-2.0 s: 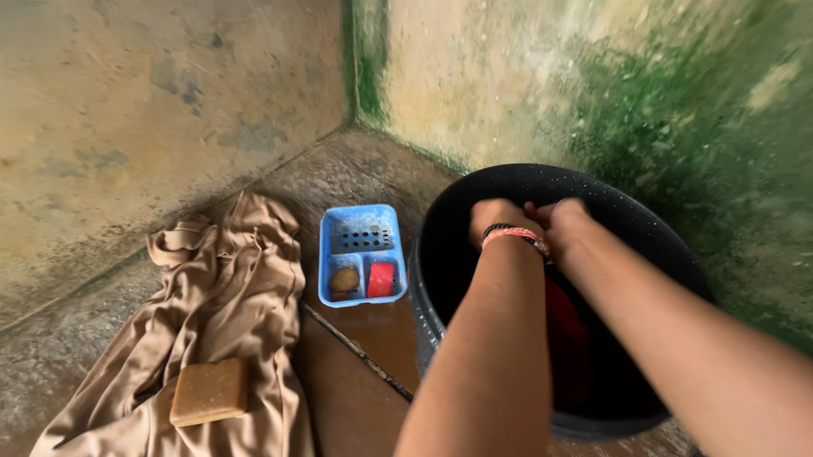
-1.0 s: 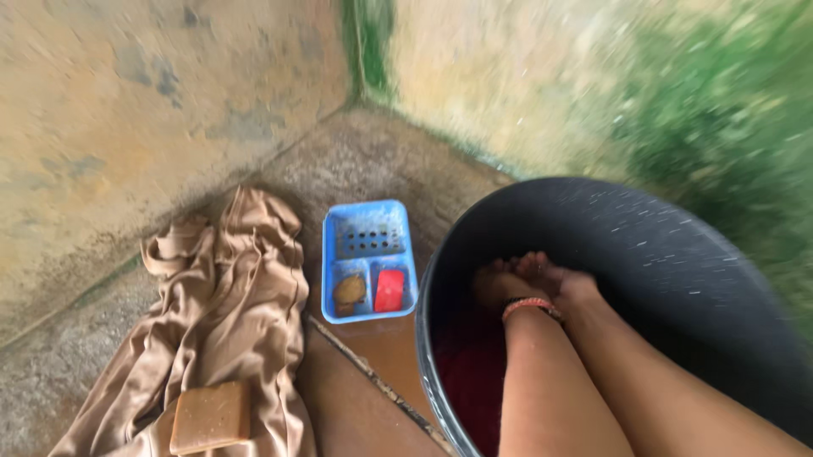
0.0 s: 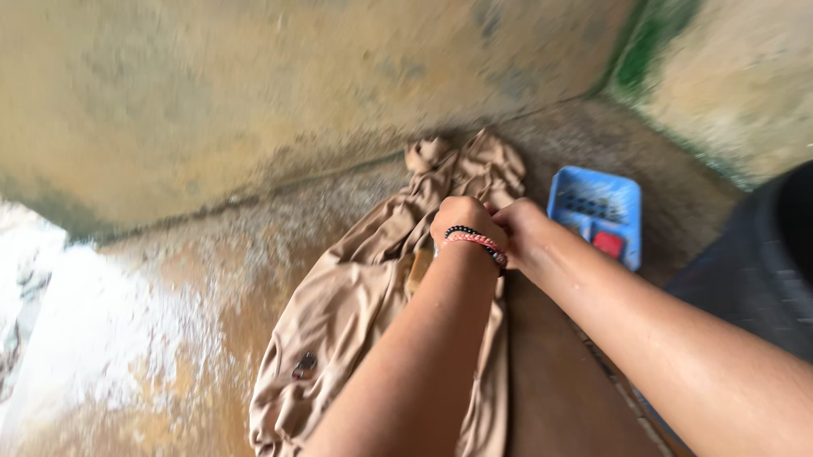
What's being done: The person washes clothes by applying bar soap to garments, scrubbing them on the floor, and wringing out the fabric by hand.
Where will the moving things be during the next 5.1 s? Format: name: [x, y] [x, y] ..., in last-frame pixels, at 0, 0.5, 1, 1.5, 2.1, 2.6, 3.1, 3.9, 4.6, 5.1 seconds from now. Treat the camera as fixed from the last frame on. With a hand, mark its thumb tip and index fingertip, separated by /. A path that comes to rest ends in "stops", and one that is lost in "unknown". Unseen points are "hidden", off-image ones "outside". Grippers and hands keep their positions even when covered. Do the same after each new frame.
tan garment: [394, 286] [413, 293] [405, 299] [407, 308] [409, 308] [412, 313] [395, 312] [392, 309] [400, 306] [384, 305]
large brown soap bar: [419, 270] [437, 261] [425, 351] [416, 373] [455, 300] [497, 280] [481, 280] [419, 331] [470, 283] [423, 330]
left hand: [494, 233]/[475, 224] [415, 297]/[404, 271] [399, 295]/[395, 266] [394, 297]/[391, 268] [399, 291]/[394, 264] [405, 325]/[392, 292] [394, 321]/[389, 287] [383, 329]/[374, 290] [390, 357]/[381, 298] [357, 335]/[366, 293]
right hand: [496, 220]/[490, 210] [432, 287]/[415, 264] [409, 375]/[403, 352] [399, 390]/[408, 363] [433, 331]/[441, 308] [468, 296]/[474, 278] [463, 311]/[467, 291] [405, 321]/[416, 320] [451, 320]/[457, 300] [412, 371]/[417, 343]

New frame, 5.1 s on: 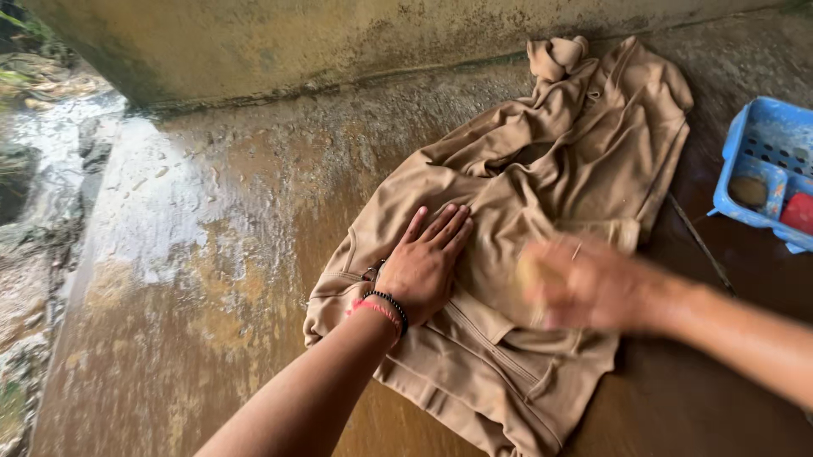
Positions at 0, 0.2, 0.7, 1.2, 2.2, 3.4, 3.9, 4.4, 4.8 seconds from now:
tan garment: [508, 235] [508, 243] [511, 251] [511, 246] [528, 259] [519, 256] [519, 250] [527, 243] [516, 248]
large brown soap bar: [533, 275] [583, 194] [568, 212] [598, 170] [513, 165] [514, 151] [565, 182] [617, 182] [609, 177]
left hand: [451, 268]/[469, 218] [454, 260]/[470, 215] [468, 262]/[478, 217] [501, 264]/[507, 260] [404, 266]/[404, 260] [393, 263]/[399, 255] [418, 266]/[403, 265] [526, 236]/[500, 191] [516, 240]/[524, 221]
right hand: [533, 325]/[540, 291] [541, 225]/[551, 195] [544, 230]/[559, 203] [586, 192]/[601, 150] [495, 168]/[501, 156] [490, 160]/[496, 145] [546, 197]/[548, 168] [586, 198]/[591, 175] [589, 194]/[597, 167]

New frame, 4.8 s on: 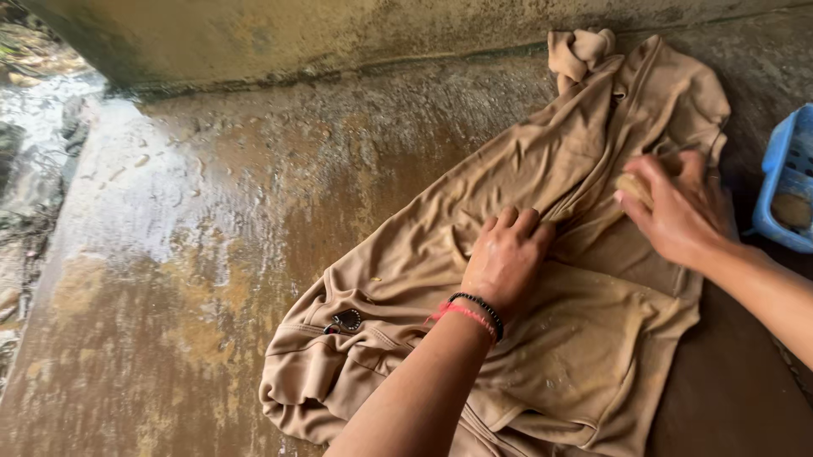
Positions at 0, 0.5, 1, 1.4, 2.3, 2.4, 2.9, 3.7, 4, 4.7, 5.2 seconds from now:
tan garment: [533, 260] [493, 298] [489, 311] [497, 301] [504, 285] [507, 289] [482, 304] [672, 45] [560, 230] [556, 292] [538, 288]
large brown soap bar: [640, 185] [532, 259] [527, 272] [593, 175] [582, 136] [592, 150] [627, 203] outside [766, 98] [589, 210] [551, 185]
left hand: [535, 251]/[544, 230] [451, 346]/[450, 342] [477, 250]/[455, 208] [520, 296]/[495, 227] [493, 285]/[484, 228] [498, 286]/[482, 228] [612, 323]/[575, 224] outside [592, 165]/[562, 163] [529, 295]/[515, 233] [511, 311]/[485, 246]
right hand: [616, 202]/[626, 173] [512, 301]/[504, 262] [514, 308]/[499, 256] [577, 190]/[588, 153] [547, 155]/[555, 134] [543, 212]/[553, 189] [605, 214]/[627, 179] outside [737, 45]/[733, 38] [556, 227]/[567, 199] [529, 180]/[547, 156]

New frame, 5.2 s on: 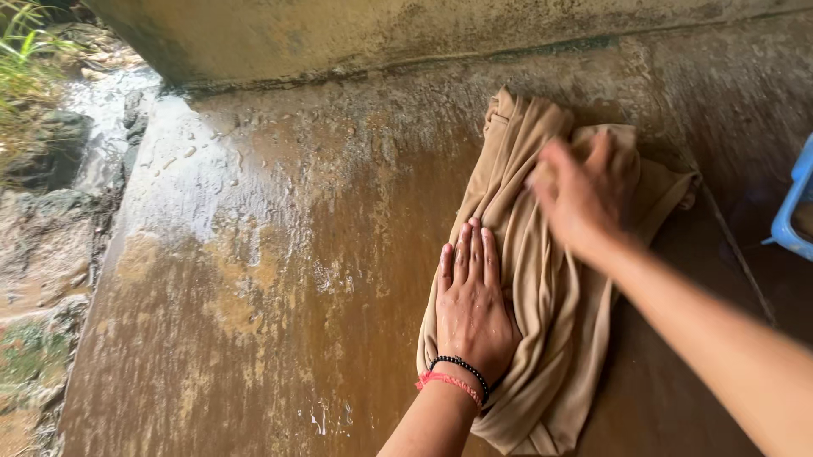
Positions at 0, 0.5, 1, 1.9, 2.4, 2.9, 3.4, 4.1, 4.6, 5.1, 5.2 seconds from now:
tan garment: [533, 273] [545, 270] [553, 267] [580, 233] [591, 248] [555, 238] [555, 238] [593, 246] [583, 270] [581, 277] [593, 268]
large brown soap bar: [549, 175] [570, 229] [747, 289] [604, 138] [653, 156] outside outside outside stops
left hand: [498, 291]/[478, 230] [549, 202]/[509, 148] [581, 210]/[570, 189] [548, 218]/[532, 170] [578, 169]/[526, 156] outside outside [635, 143]/[620, 151] [606, 109]/[544, 120] [610, 145]/[565, 145] [613, 129]/[583, 153]
right hand: [528, 170]/[547, 148] [561, 271]/[551, 228] [711, 279]/[679, 253] [572, 155]/[589, 135] [603, 183]/[629, 147] outside outside [646, 152]/[636, 150] [621, 138]/[580, 150] [641, 139]/[591, 157] [656, 120]/[618, 145]

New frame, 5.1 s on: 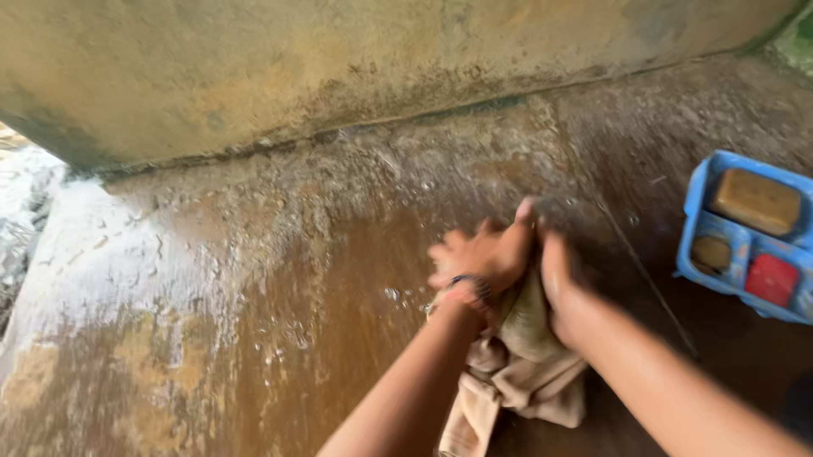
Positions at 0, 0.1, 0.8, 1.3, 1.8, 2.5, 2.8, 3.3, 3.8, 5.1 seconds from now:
tan garment: [521, 336] [531, 326] [537, 293] [534, 300] [539, 303] [547, 280] [513, 304] [511, 291] [489, 268] [523, 341]
left hand: [522, 211]/[483, 210] [521, 196]/[501, 216] [529, 186]/[509, 191] [529, 174]/[496, 191] [541, 188]/[486, 181] [549, 171]/[505, 181] [507, 252]/[475, 224] [507, 241]/[498, 220] [528, 212]/[513, 174] [548, 15]/[548, 51]
right hand: [550, 202]/[508, 221] [560, 184]/[531, 208] [572, 185]/[559, 194] [554, 174]/[527, 197] [545, 196]/[533, 201] [567, 176]/[543, 181] [523, 242]/[531, 227] [513, 229]/[530, 243] [529, 206]/[519, 216] [613, 125]/[619, 146]

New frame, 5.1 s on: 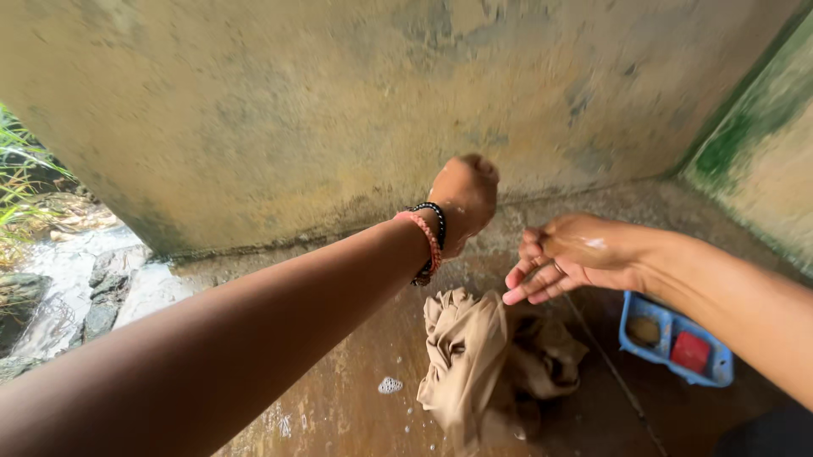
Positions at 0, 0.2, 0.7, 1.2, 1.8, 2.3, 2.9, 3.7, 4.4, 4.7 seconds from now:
tan garment: [489, 362] [497, 383] [481, 379] [487, 372] [488, 340] [491, 359] [482, 355] [514, 347] [508, 337] [504, 341]
left hand: [494, 187]/[497, 202] [495, 239]/[492, 252] [474, 306]/[466, 319] [490, 286]/[490, 306] [522, 243]/[513, 244] [522, 241]/[539, 261] [518, 222]/[535, 238] [548, 245]/[568, 255] [528, 260]/[550, 268] [506, 236]/[517, 245]
right hand: [534, 242]/[536, 253] [519, 232]/[521, 248] [489, 305]/[494, 311] [507, 290]/[504, 289] [542, 238]/[532, 247] [511, 232]/[533, 276] [508, 209]/[528, 258] [525, 188]/[547, 241] [526, 192]/[541, 236] [542, 215]/[538, 253]

